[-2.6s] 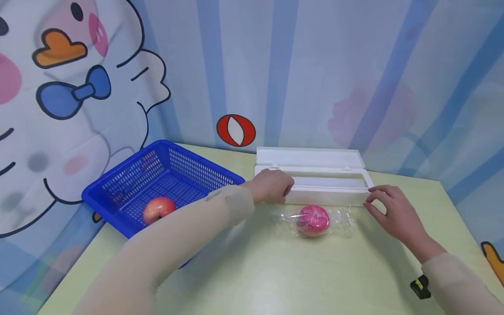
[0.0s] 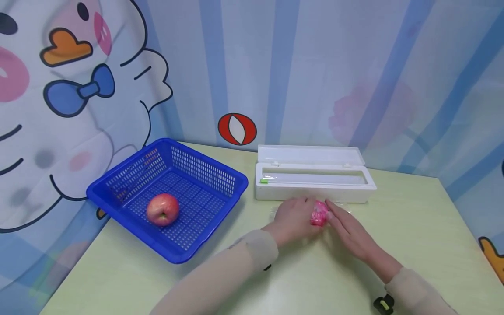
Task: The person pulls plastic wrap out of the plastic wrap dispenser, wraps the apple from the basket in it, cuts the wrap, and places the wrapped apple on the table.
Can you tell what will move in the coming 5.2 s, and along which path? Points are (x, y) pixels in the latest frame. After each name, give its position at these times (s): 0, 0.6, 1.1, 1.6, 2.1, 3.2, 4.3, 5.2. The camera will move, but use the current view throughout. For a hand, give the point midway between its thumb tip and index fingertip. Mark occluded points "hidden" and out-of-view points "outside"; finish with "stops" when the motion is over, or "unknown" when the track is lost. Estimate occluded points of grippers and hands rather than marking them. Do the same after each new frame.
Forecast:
dark pink apple: (317, 214) (317, 206) (316, 203) (310, 207) (312, 204) (303, 198) (302, 197) (279, 214)
clear plastic wrap sheet: (323, 213) (322, 207) (320, 204) (314, 207) (314, 205) (305, 198) (303, 197) (280, 214)
left hand: (313, 209) (313, 202) (312, 198) (307, 202) (305, 199) (299, 193) (289, 186) (279, 203)
right hand: (320, 203) (322, 193) (320, 190) (312, 194) (312, 196) (310, 192) (303, 197) (287, 211)

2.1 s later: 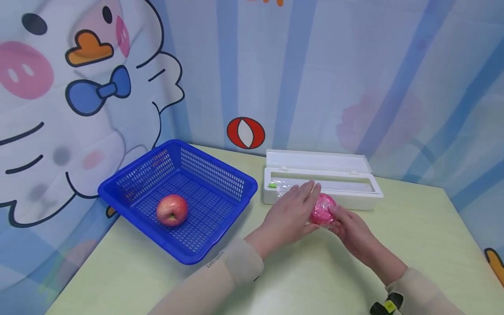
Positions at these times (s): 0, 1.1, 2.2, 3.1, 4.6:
dark pink apple: (322, 209) (316, 203) (317, 202) (295, 218) (257, 239)
clear plastic wrap sheet: (324, 210) (316, 203) (317, 202) (295, 218) (257, 238)
left hand: (313, 204) (308, 198) (297, 191) (288, 207) (251, 223)
right hand: (319, 202) (319, 198) (311, 202) (296, 216) (270, 229)

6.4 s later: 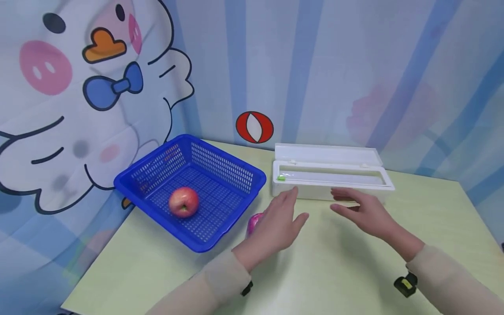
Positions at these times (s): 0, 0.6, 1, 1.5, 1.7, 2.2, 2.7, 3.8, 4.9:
left hand: (297, 198) (297, 178) (295, 182) (297, 185) (298, 185) (297, 182) (296, 180) (297, 175) (297, 163)
right hand: (325, 196) (351, 185) (352, 185) (354, 188) (355, 188) (357, 189) (358, 188) (360, 184) (362, 171)

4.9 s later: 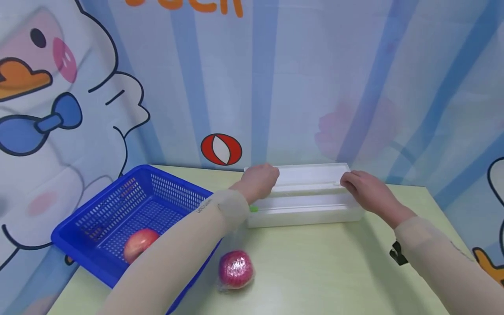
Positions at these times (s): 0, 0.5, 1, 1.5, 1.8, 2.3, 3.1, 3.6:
clear plastic wrap sheet: (309, 192) (310, 188) (311, 184) (311, 181) (311, 179) (313, 173) (315, 164) hidden
left hand: (269, 182) (267, 177) (269, 171) (266, 164) (267, 159) (267, 150) (269, 135) unknown
right hand: (334, 183) (338, 179) (342, 173) (345, 165) (346, 161) (350, 152) (357, 137) unknown

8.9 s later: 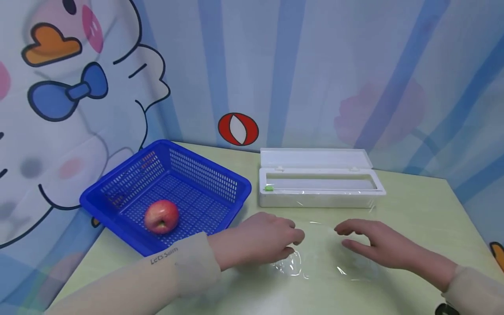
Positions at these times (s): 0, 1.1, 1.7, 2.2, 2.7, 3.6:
left hand: (289, 242) (196, 203) (174, 205) stops
right hand: (331, 231) (312, 219) (307, 227) stops

